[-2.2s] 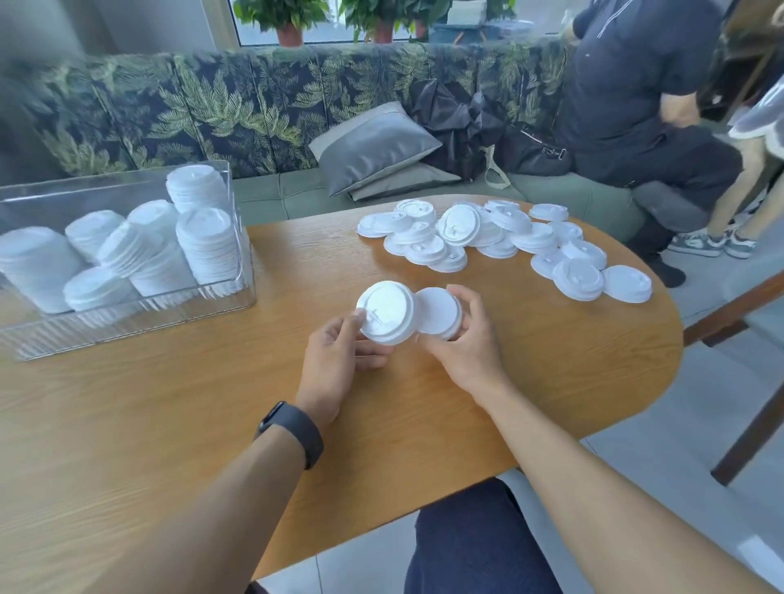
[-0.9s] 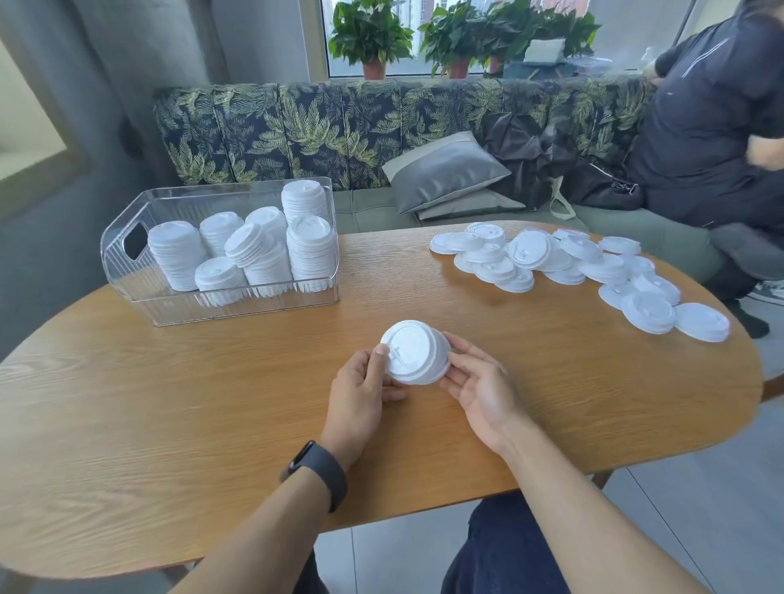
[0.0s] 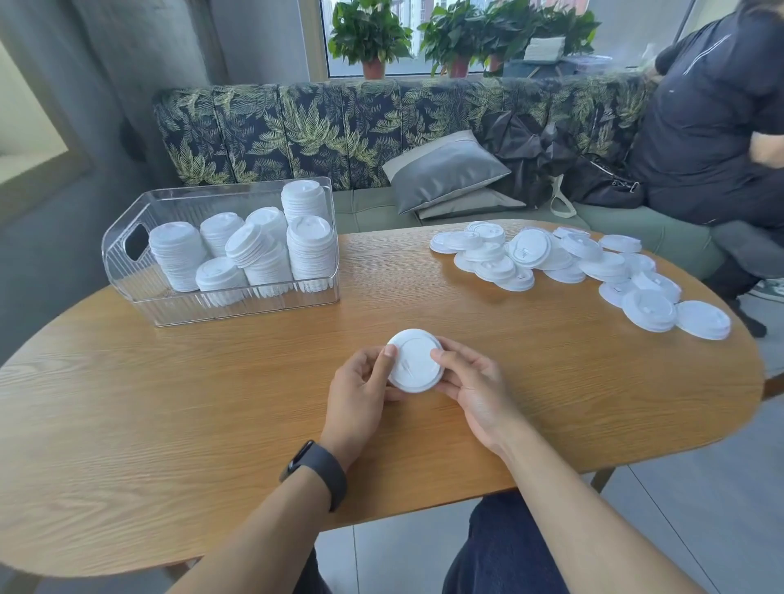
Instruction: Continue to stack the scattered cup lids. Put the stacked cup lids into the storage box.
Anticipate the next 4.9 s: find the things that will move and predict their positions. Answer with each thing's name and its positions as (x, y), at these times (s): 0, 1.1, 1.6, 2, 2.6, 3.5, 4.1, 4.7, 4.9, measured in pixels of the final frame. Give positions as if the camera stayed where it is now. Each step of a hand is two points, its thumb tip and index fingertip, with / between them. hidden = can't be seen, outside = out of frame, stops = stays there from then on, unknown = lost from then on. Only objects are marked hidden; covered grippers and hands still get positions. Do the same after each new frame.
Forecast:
small stack of white cup lids: (414, 360) (401, 359) (308, 362) (246, 358) (236, 362) (213, 322) (192, 257) (215, 260) (217, 260)
left hand: (389, 346)/(397, 352) (375, 345)/(381, 350) (274, 338)/(283, 349) (205, 342)/(215, 344) (238, 379)/(221, 313) (221, 342)/(189, 295) (198, 274)/(163, 239) (222, 274)/(201, 251) (223, 275)/(208, 253)
right hand: (432, 352)/(426, 339) (417, 348)/(411, 346) (312, 356)/(318, 350) (246, 350)/(251, 346) (223, 338)/(219, 341) (238, 298)/(231, 311) (249, 304)/(240, 318) stops

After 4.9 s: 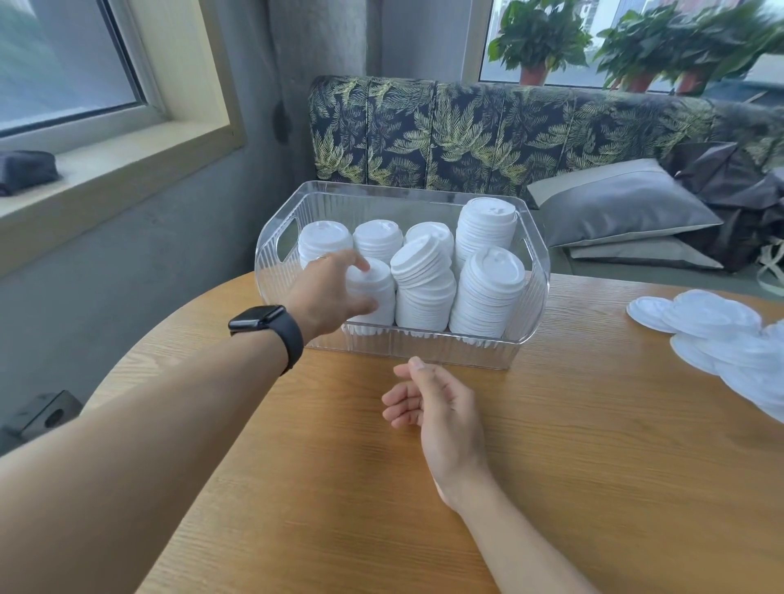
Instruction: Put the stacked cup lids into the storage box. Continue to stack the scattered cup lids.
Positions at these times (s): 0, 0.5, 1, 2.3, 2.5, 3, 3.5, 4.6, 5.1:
white cup lid: (761, 379) (761, 379) (761, 379) (761, 379) (761, 379) (761, 379) (771, 403) (677, 470) (667, 414)
short stack of white cup lids: (418, 260) (418, 260) (435, 268) stops
left hand: (377, 303)/(364, 270) (378, 291)/(361, 256) (444, 302)/(457, 256) (725, 461)/(706, 501) outside outside/(743, 384) outside/(756, 411) (677, 468)/(654, 470) (660, 405)/(646, 409)
right hand: (416, 361)/(394, 377) (418, 362)/(395, 378) (417, 363)/(397, 384) outside/(773, 469) outside outside outside outside (783, 431)/outside

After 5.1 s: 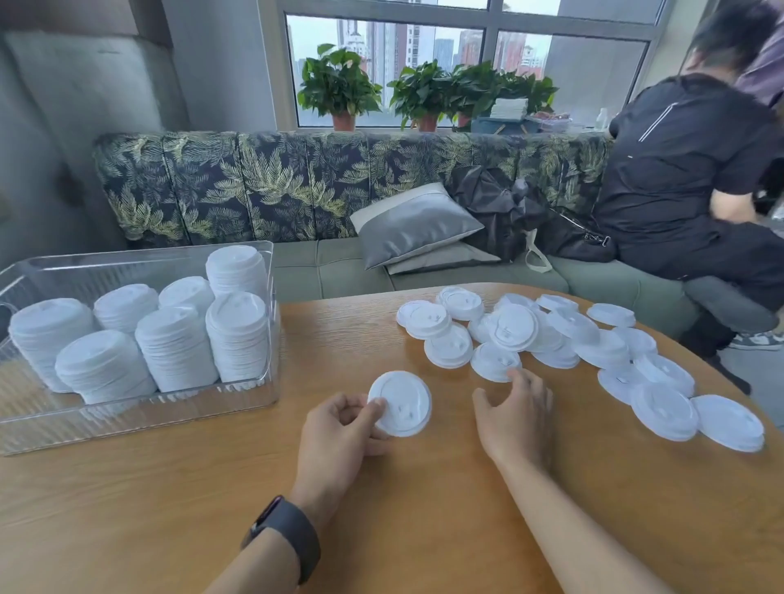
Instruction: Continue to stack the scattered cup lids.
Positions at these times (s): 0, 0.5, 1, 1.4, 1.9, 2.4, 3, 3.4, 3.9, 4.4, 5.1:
white cup lid: (399, 403) (414, 372) (404, 391) (376, 461) (338, 495) (353, 504) (356, 511) (362, 519) (365, 512) (358, 524) (364, 476)
white cup lid: (495, 361) (494, 357) (496, 390) (441, 458) (380, 509) (375, 517) hidden hidden hidden hidden hidden
left hand: (380, 399)/(377, 406) (397, 371)/(394, 377) (380, 395)/(380, 403) (351, 478)/(350, 478) (307, 527)/(313, 523) (322, 527)/(320, 522) (328, 528)/(326, 522) (328, 521)/(334, 530) (334, 528)/(337, 529) (322, 521)/(332, 534) (334, 477)/(338, 492)
right hand: (483, 388)/(511, 368) (477, 360)/(517, 346) (470, 402)/(517, 376) (400, 485)/(454, 435) (401, 519)/(390, 478) (399, 520)/(379, 488) (390, 511)/(373, 487) (385, 522)/(371, 494) (386, 519)/(374, 488) (380, 526)/(366, 496) (427, 471)/(426, 459)

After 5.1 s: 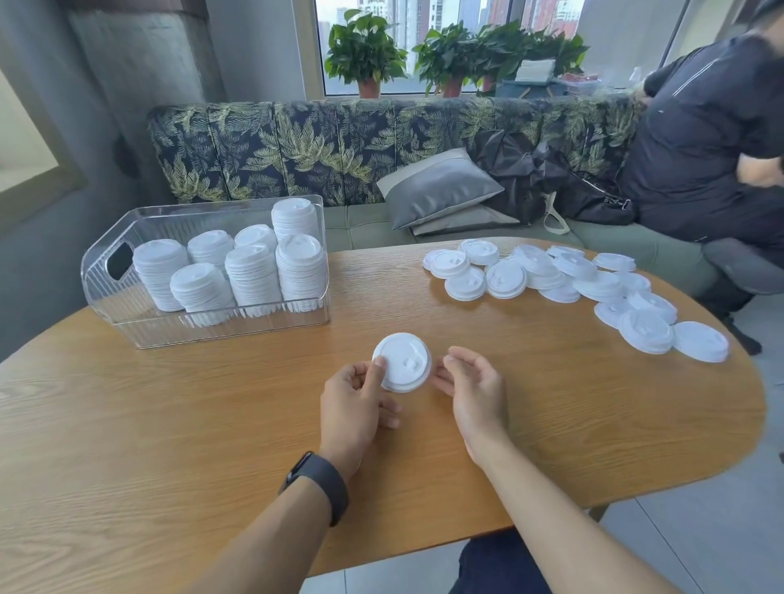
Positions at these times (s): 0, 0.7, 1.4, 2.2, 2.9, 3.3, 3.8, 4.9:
white cup lid: (402, 361) (415, 295) (405, 280) (387, 353) (377, 374) (385, 377) (401, 390) (398, 393)
white cup lid: (466, 283) (466, 283) (465, 295) (440, 360) (418, 373) (417, 381) (412, 399) hidden
left hand: (381, 356)/(383, 371) (400, 288)/(398, 304) (389, 274)/(390, 290) (363, 350)/(369, 369) (352, 375)/(363, 397) (356, 375)/(370, 389) (370, 379)/(378, 393) (374, 381)/(372, 390)
right hand: (448, 360)/(447, 353) (454, 295)/(480, 275) (446, 299)/(481, 279) (412, 373)/(459, 339) (439, 369)/(423, 370) (436, 374)/(426, 375) (432, 382)/(417, 377) (419, 378)/(415, 378)

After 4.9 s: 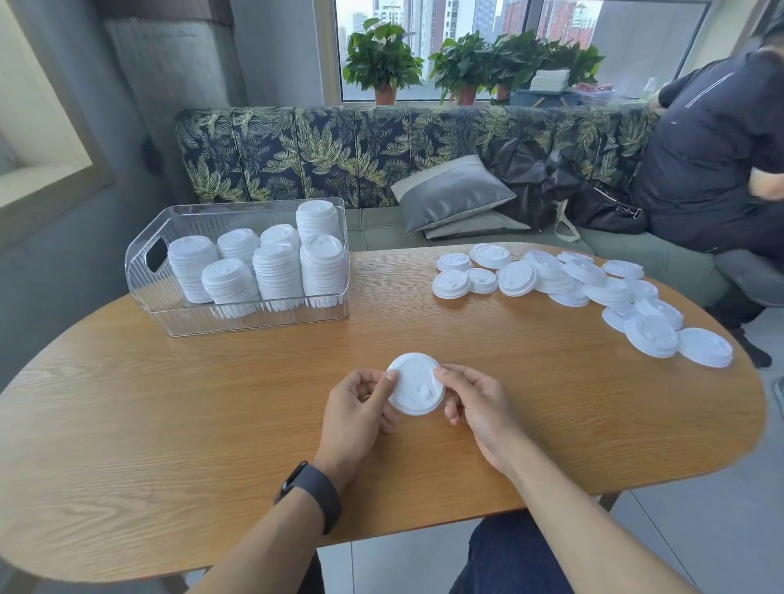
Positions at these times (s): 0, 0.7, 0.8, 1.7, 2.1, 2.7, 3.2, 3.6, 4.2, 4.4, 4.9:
white cup lid: (415, 383) (418, 392) (421, 381) (421, 345) (422, 306) (421, 287) (417, 290) (415, 318) (407, 366) (403, 367) (410, 371)
white cup lid: (451, 284) (451, 284) (451, 284) (451, 284) (451, 284) (452, 285) (446, 285) (441, 323) (422, 377) (418, 378) hidden
left hand: (393, 371)/(390, 379) (395, 374)/(395, 382) (402, 376)/(399, 381) (406, 340)/(400, 348) (407, 301)/(404, 310) (405, 285)/(406, 292) (402, 289)/(402, 296) (396, 317)/(400, 323) (382, 360)/(389, 373) (378, 362)/(385, 370) (385, 365)/(391, 370)
right hand: (435, 370)/(430, 370) (433, 369)/(429, 375) (438, 366)/(434, 370) (456, 342)/(454, 340) (455, 311)/(488, 290) (434, 292)/(469, 274) (431, 299)/(456, 272) (424, 342)/(446, 307) (403, 398)/(427, 354) (405, 405)/(427, 357) (444, 374)/(429, 371)

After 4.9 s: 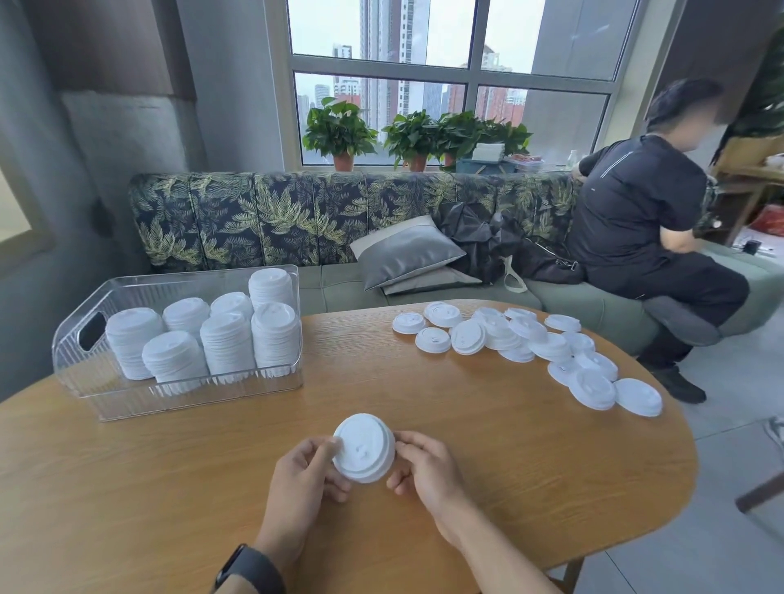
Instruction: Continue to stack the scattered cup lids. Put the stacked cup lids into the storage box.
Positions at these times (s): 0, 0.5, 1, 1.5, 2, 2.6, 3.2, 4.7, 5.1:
white cup lid: (363, 446) (366, 447) (363, 450) (367, 450) (364, 447) (254, 465) (161, 449) (162, 339) (166, 340)
left hand: (337, 441)/(343, 446) (342, 442)/(346, 446) (342, 435)/(342, 450) (347, 438)/(346, 453) (341, 440)/(343, 449) (254, 483)/(238, 432) (169, 481)/(142, 419) (171, 353)/(159, 334) (176, 355)/(162, 338)
right hand: (398, 446)/(383, 444) (391, 429)/(381, 442) (381, 439)/(377, 436) (385, 434)/(381, 437) (377, 439)/(378, 433) (271, 442)/(267, 447) (169, 446)/(169, 448) (187, 406)/(195, 429) (186, 406)/(195, 429)

